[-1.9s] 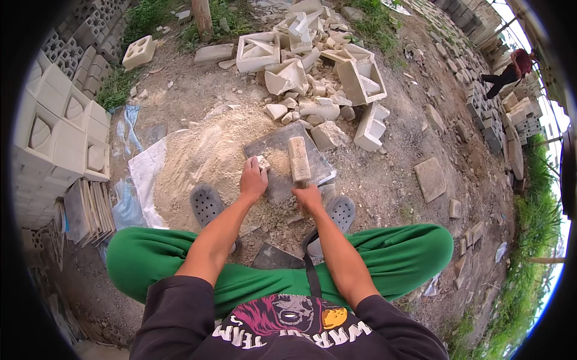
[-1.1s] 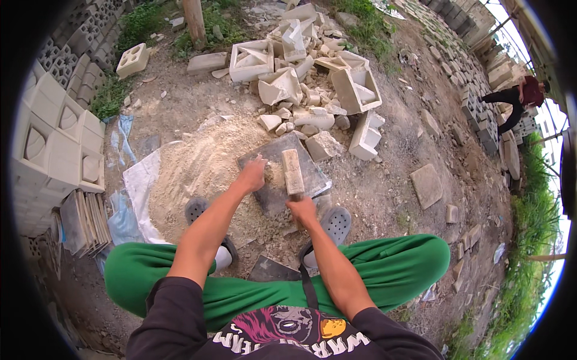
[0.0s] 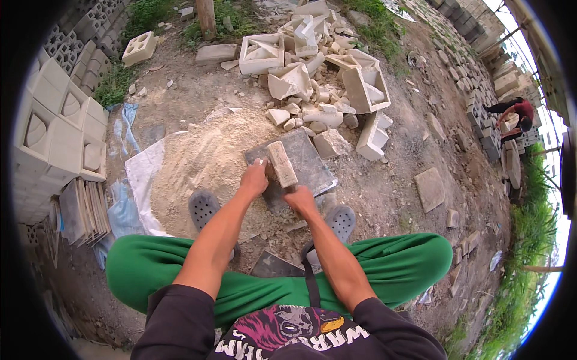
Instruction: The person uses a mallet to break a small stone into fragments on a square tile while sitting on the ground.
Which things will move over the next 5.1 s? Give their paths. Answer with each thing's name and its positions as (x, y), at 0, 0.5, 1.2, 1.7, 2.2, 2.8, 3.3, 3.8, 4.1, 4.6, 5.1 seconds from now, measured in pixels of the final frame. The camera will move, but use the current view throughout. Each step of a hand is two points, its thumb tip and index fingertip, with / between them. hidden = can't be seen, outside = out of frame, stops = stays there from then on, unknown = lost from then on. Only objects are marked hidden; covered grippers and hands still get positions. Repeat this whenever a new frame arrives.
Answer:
wooden block-headed mallet: (282, 166) (284, 173) (281, 167) (288, 161) (300, 161) (303, 162) (299, 161) (290, 167) (296, 145) (291, 148) (287, 160)
small pale stone: (261, 162) (261, 162) (251, 187) (256, 199) (260, 200) (264, 178) stops
left hand: (262, 176)/(265, 161) (262, 177)/(266, 162) (252, 199)/(251, 183) (257, 208)/(254, 193) (261, 204)/(260, 192) (267, 182)/(263, 172) (265, 177)/(258, 167) (270, 176)/(265, 169) (268, 177)/(262, 169) (265, 177)/(260, 172) (264, 175)/(261, 175)
right hand: (285, 194)/(293, 197) (283, 201)/(290, 203) (276, 196)/(283, 198) (282, 194)/(285, 200) (290, 189)/(292, 195) (291, 190)/(292, 195) (290, 191)/(292, 193) (286, 192)/(291, 193) (286, 179)/(290, 184) (283, 181)/(287, 186) (284, 191)/(287, 195)

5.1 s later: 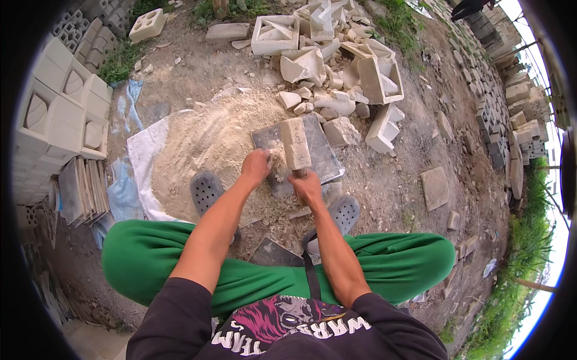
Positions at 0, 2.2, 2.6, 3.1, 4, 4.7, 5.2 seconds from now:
wooden block-headed mallet: (295, 145) (292, 141) (289, 151) (316, 147) (302, 140) (295, 148) (306, 141)
small pale stone: (271, 157) (268, 156) (270, 155) (251, 160) stops
left hand: (271, 159)/(267, 158) (269, 160)/(266, 156) (272, 160)/(269, 156) (254, 159)/(246, 150) (260, 160)/(254, 144) (256, 170)/(250, 166) (269, 168)/(265, 167)
right hand: (289, 177)/(293, 181) (289, 174)/(294, 178) (290, 179)/(297, 181) (305, 178)/(310, 181) (294, 172)/(299, 176) stops

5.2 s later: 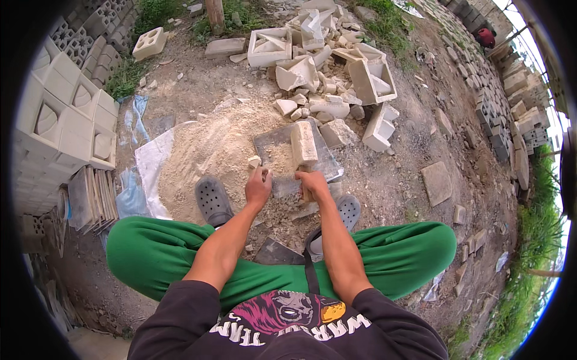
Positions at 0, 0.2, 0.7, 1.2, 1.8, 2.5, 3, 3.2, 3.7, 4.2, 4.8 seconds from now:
wooden block-headed mallet: (304, 145) (307, 140) (287, 142) (297, 140) (293, 146) (306, 120) (298, 139) (300, 152) (294, 150) (292, 152) (310, 136)
left hand: (270, 173)/(266, 172) (273, 161)/(269, 157) (272, 169)/(271, 165) (274, 157)/(273, 153) (274, 156)/(273, 153) (285, 160)/(287, 154) (259, 168)/(257, 157) (262, 169)/(259, 156) (261, 172)/(260, 157) (266, 165)/(266, 152) (281, 159)/(286, 157)
right hand: (297, 177)/(300, 182) (300, 173)/(304, 179) (287, 172)/(293, 175) (290, 171)/(294, 176) (290, 177)/(295, 182) (299, 159)/(301, 164) (295, 175)/(298, 179) (296, 180)/(300, 184) (294, 182)/(301, 184) (291, 180)/(296, 181) (303, 170)/(306, 176)

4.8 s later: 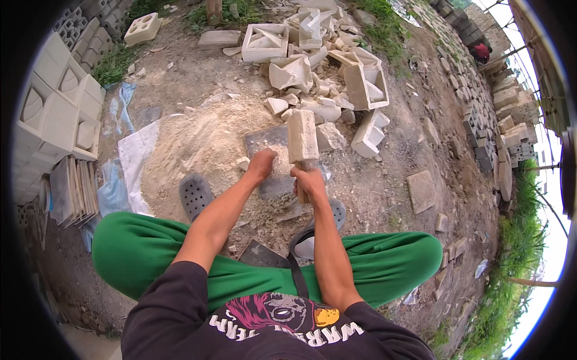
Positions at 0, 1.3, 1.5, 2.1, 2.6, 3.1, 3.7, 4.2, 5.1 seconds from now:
wooden block-headed mallet: (302, 138) (286, 152) (286, 154) (286, 158) (288, 158) (283, 148) (278, 143) (299, 149) (292, 148)
small pale stone: (243, 163) (247, 164) (248, 164) (250, 150) (262, 142) (255, 156) (253, 162) (261, 160) (265, 157)
left hand: (269, 159)/(274, 157) (260, 154)/(260, 147) (249, 167)/(246, 156) (251, 156)/(245, 143) (262, 152)/(263, 145) (257, 162)/(257, 150) (255, 167)/(252, 154) (263, 165)/(258, 154) (267, 159)/(263, 154)
right hand: (292, 172)/(294, 178) (281, 184)/(286, 187) (282, 188)/(288, 191) (282, 189)/(287, 193) (280, 188)/(286, 192) (280, 181)/(284, 182) (276, 180)/(280, 182) (292, 182)/(297, 186) (282, 178)/(286, 184)

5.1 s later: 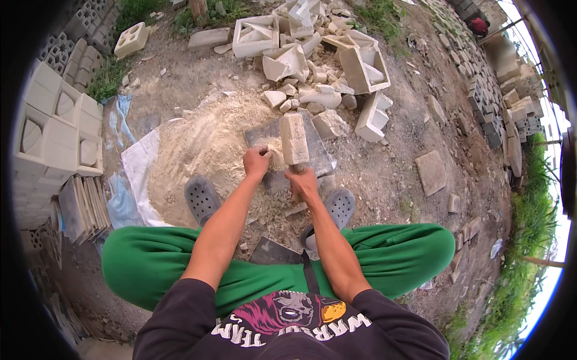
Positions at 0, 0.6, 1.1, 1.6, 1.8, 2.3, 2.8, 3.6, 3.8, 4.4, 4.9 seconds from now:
wooden block-headed mallet: (294, 140) (287, 134) (293, 135) (288, 139) (295, 127) (290, 125) (290, 129) (283, 150) (286, 143) (301, 145) (299, 145)
left hand: (270, 154)/(266, 149) (268, 156)/(264, 151) (268, 156)/(265, 150) (268, 156)/(265, 149) (268, 156)/(265, 150) (267, 156)/(265, 150) (268, 156)/(263, 150) (269, 153)/(263, 149) (269, 151)/(263, 147) (267, 152)/(266, 142) (253, 150)/(254, 134)
right hand: (287, 172)/(291, 177) (281, 166)/(286, 170) (286, 169)/(290, 174) (284, 170)/(288, 175) (283, 162)/(287, 166) (282, 162)/(288, 164) (284, 166)/(289, 169) (279, 180)/(286, 182) (287, 178)/(293, 181) (294, 175)/(299, 178) (287, 171)/(292, 175)

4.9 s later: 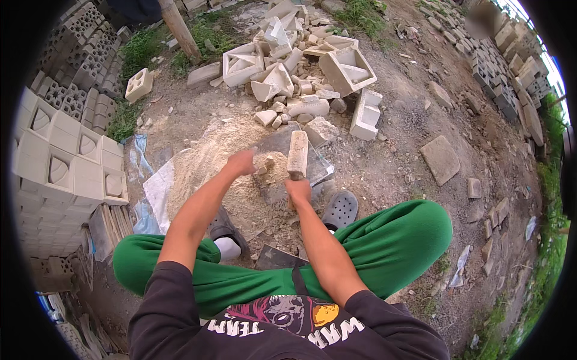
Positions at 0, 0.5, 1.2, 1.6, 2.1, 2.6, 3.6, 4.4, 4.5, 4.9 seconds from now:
left hand: (254, 166)/(253, 152) (240, 151)/(238, 142) (274, 167)/(277, 155) (273, 180)/(270, 174) (273, 175)/(271, 170) (276, 172)/(271, 168) stops
right hand: (289, 182)/(296, 185) (286, 179)/(290, 182) (303, 180)/(306, 183) (295, 181)/(298, 186) (298, 183)/(304, 184) (294, 188)/(299, 189) (289, 187)/(297, 188) (288, 186)/(293, 187) stops

